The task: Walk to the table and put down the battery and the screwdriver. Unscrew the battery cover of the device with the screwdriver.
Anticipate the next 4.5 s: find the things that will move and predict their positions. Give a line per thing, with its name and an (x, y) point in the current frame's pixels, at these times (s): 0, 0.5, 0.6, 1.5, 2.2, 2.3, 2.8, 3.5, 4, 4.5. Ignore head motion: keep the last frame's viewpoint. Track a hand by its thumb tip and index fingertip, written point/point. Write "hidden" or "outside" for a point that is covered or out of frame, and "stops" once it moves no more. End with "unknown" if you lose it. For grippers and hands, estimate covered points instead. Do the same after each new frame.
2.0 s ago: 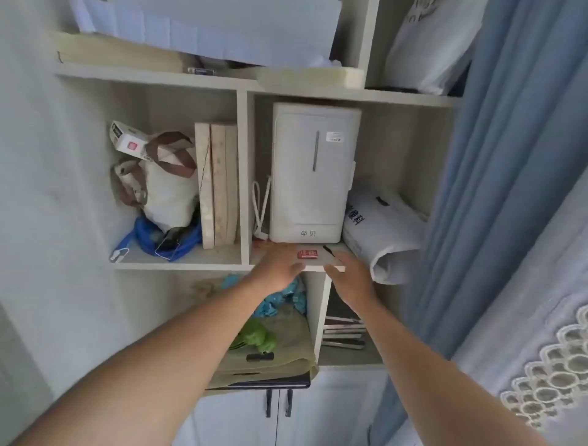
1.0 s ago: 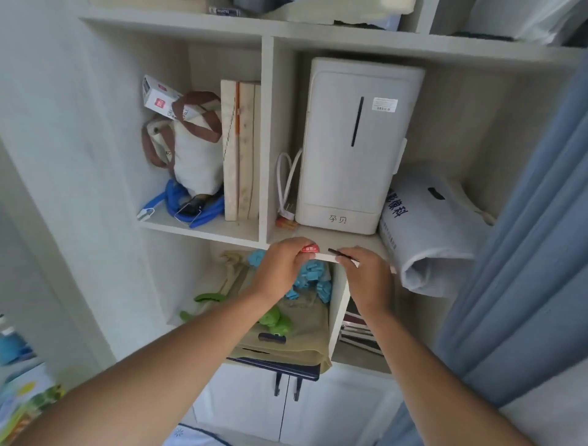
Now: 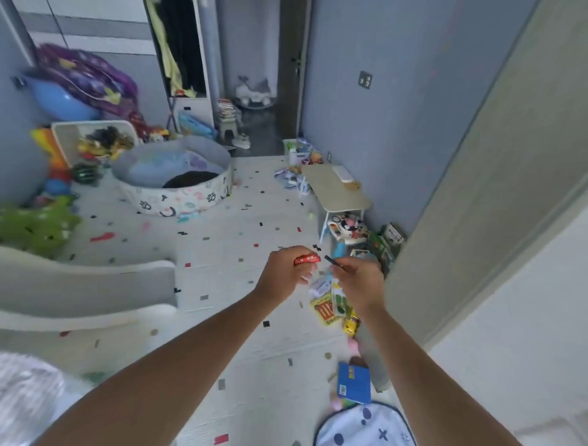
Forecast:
red AA battery: (308, 257) (266, 194) (268, 183) (289, 131) (312, 127) (315, 131) (325, 162) (324, 175) stops
red AA battery: (308, 261) (267, 197) (268, 186) (288, 133) (311, 130) (314, 133) (324, 165) (323, 178) stops
small black-handled screwdriver: (336, 264) (289, 193) (287, 183) (297, 134) (317, 131) (320, 133) (328, 161) (331, 172) (338, 168) (340, 168)
left hand: (310, 265)/(316, 261) (270, 199)/(272, 197) (271, 189)/(273, 187) (289, 134)/(291, 134) (312, 132)/(314, 132) (315, 135)/(316, 136) (325, 166)/(326, 167) (322, 179)/(326, 179) stops
right hand: (333, 269)/(329, 271) (287, 196)/(283, 196) (285, 188)/(282, 187) (296, 136)/(296, 133) (316, 133)/(316, 132) (318, 135)/(319, 134) (327, 163)/(327, 161) (330, 174)/(331, 172) (337, 169)/(338, 169) (339, 168)/(341, 168)

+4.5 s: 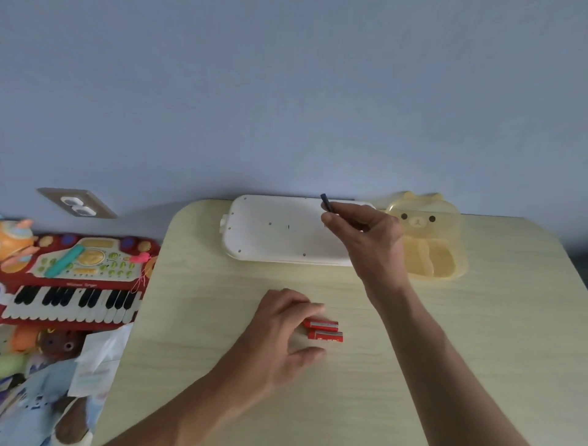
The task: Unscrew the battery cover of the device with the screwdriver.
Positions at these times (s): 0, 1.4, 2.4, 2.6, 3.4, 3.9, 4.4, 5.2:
small black-handled screwdriver: (330, 211) (337, 197) (337, 197) (336, 205) (337, 199) (350, 193) (350, 206) (351, 206)
white battery cover: (306, 227) (306, 227) (306, 227) (306, 227) (306, 227) (306, 227) (318, 221) (314, 215)
left hand: (329, 355)/(327, 305) (340, 185)/(345, 176) (343, 191)/(345, 186) (348, 191)/(346, 187) (341, 188)/(349, 183) (330, 221)/(326, 206) (326, 237)/(334, 221) (318, 228)/(332, 217)
right hand: (325, 214)/(327, 206) (340, 197)/(329, 194) (334, 208)/(329, 204) (337, 205)/(331, 207) (337, 208)/(330, 206) (350, 200)/(342, 199) (352, 213)/(344, 225) (354, 213)/(344, 223)

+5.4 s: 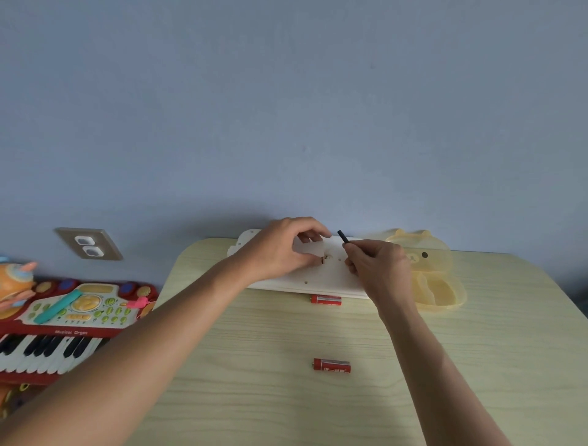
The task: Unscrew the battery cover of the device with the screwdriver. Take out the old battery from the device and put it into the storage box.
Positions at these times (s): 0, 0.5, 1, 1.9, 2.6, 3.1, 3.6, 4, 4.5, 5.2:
small black-handled screwdriver: (347, 243) (355, 313) (364, 341) stops
white battery cover: (310, 248) (270, 327) stops
orange and gold AA battery: hidden (307, 252) (307, 252) (307, 252) (312, 253) (314, 233) (334, 244) (335, 249) (422, 267) (425, 282)
orange and gold AA battery: hidden (308, 259) (308, 259) (308, 259) (308, 259) (308, 259) (309, 259) (311, 259) (390, 261) (405, 286)
left hand: (321, 262)/(328, 240) (285, 348)/(284, 322) (294, 260)/(294, 254) (306, 262)/(291, 248) (309, 262)/(322, 251) (314, 242)/(319, 235) (305, 260)/(304, 252) (308, 265)/(306, 257) (386, 264)/(386, 257) (393, 278)/(407, 286)
right hand: (351, 246)/(344, 257) (354, 319)/(355, 313) (351, 318)/(360, 316) (326, 271)/(331, 246) (326, 273)/(332, 246) (326, 273)/(332, 246) (339, 253)/(340, 258) (342, 256)/(339, 246) (424, 274)/(427, 272) (414, 296)/(428, 306)

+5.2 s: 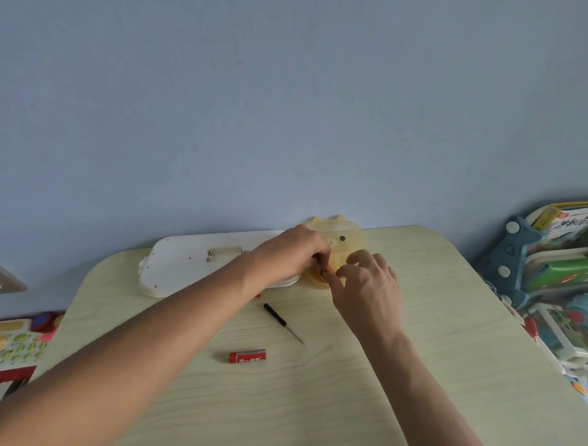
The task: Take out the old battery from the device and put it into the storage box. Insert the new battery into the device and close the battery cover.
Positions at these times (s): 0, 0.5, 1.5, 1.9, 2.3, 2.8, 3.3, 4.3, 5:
red AA battery: (257, 296) (257, 296) (257, 296) (257, 296) (257, 296) (257, 296) (251, 301) (204, 257) (223, 256)
red AA battery: (247, 356) (247, 356) (247, 356) (247, 356) (247, 356) (247, 356) (245, 357) (254, 265) (248, 256)
yellow bear-face storage box: (336, 252) (337, 256) (348, 263) (352, 263) (351, 264) (344, 264) stops
left hand: (309, 264)/(323, 269) (329, 282)/(312, 222) (314, 273)/(337, 247) (344, 276)/(343, 257) (333, 280)/(339, 244) (234, 297)/(240, 282) (202, 280)/(261, 289) (200, 259)/(210, 247) (213, 254)/(214, 250)
right hand: (330, 278)/(343, 285) (350, 274)/(376, 231) (354, 288)/(377, 245) (358, 268)/(373, 244) (360, 270)/(377, 243) (265, 319)/(266, 298) (237, 375)/(234, 351) (252, 271)/(253, 271) (247, 261)/(248, 262)

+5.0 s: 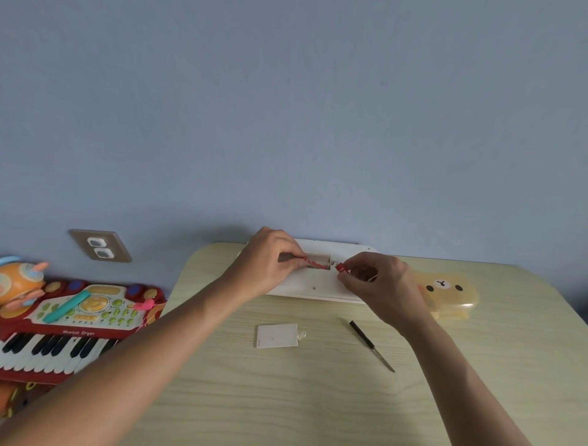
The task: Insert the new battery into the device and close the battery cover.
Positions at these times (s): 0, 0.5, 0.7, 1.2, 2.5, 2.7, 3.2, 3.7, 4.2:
red AA battery: (344, 269) (340, 269) (334, 253) (318, 254) (313, 259) stops
white battery cover: (277, 336) (277, 336) (277, 336) (277, 336) (277, 336) (277, 336) (282, 336) (291, 334) (286, 341)
left hand: (306, 261)/(307, 256) (310, 263)/(310, 263) (303, 255)/(311, 246) (302, 263)/(301, 241) (298, 276)/(291, 240) (298, 274)/(290, 240) (300, 362)/(308, 319) (306, 356)/(315, 328) (299, 362)/(314, 321)
right hand: (342, 274)/(343, 275) (340, 274)/(341, 273) (332, 261)/(331, 257) (314, 257)/(322, 253) (334, 270)/(328, 269) (329, 280)/(338, 253) (330, 286)/(344, 253) stops

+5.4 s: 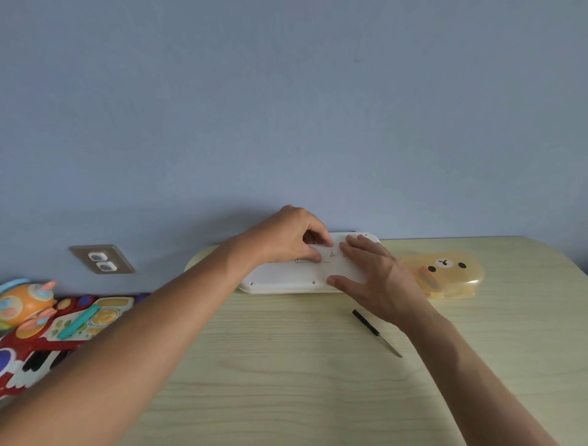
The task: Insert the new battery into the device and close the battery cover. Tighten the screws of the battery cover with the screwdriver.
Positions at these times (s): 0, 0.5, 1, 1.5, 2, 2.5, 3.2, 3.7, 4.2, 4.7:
small black-handled screwdriver: (377, 334) (377, 334) (377, 334) (377, 334) (377, 334) (377, 334) (375, 331) (356, 272) (338, 227) (341, 230)
left hand: (322, 260)/(331, 243) (318, 263)/(321, 237) (318, 264)/(319, 237) (302, 263)/(306, 251) (301, 274)/(302, 249) (293, 274)/(278, 234) (293, 268)/(281, 235) stops
right hand: (330, 276)/(343, 241) (333, 253)/(330, 251) (334, 252)/(332, 253) (331, 256)/(324, 256) (332, 275)/(330, 257) (330, 274)/(342, 240) (352, 316)/(376, 314) (354, 269)/(352, 271) (347, 224)/(336, 224) (351, 224)/(341, 222)

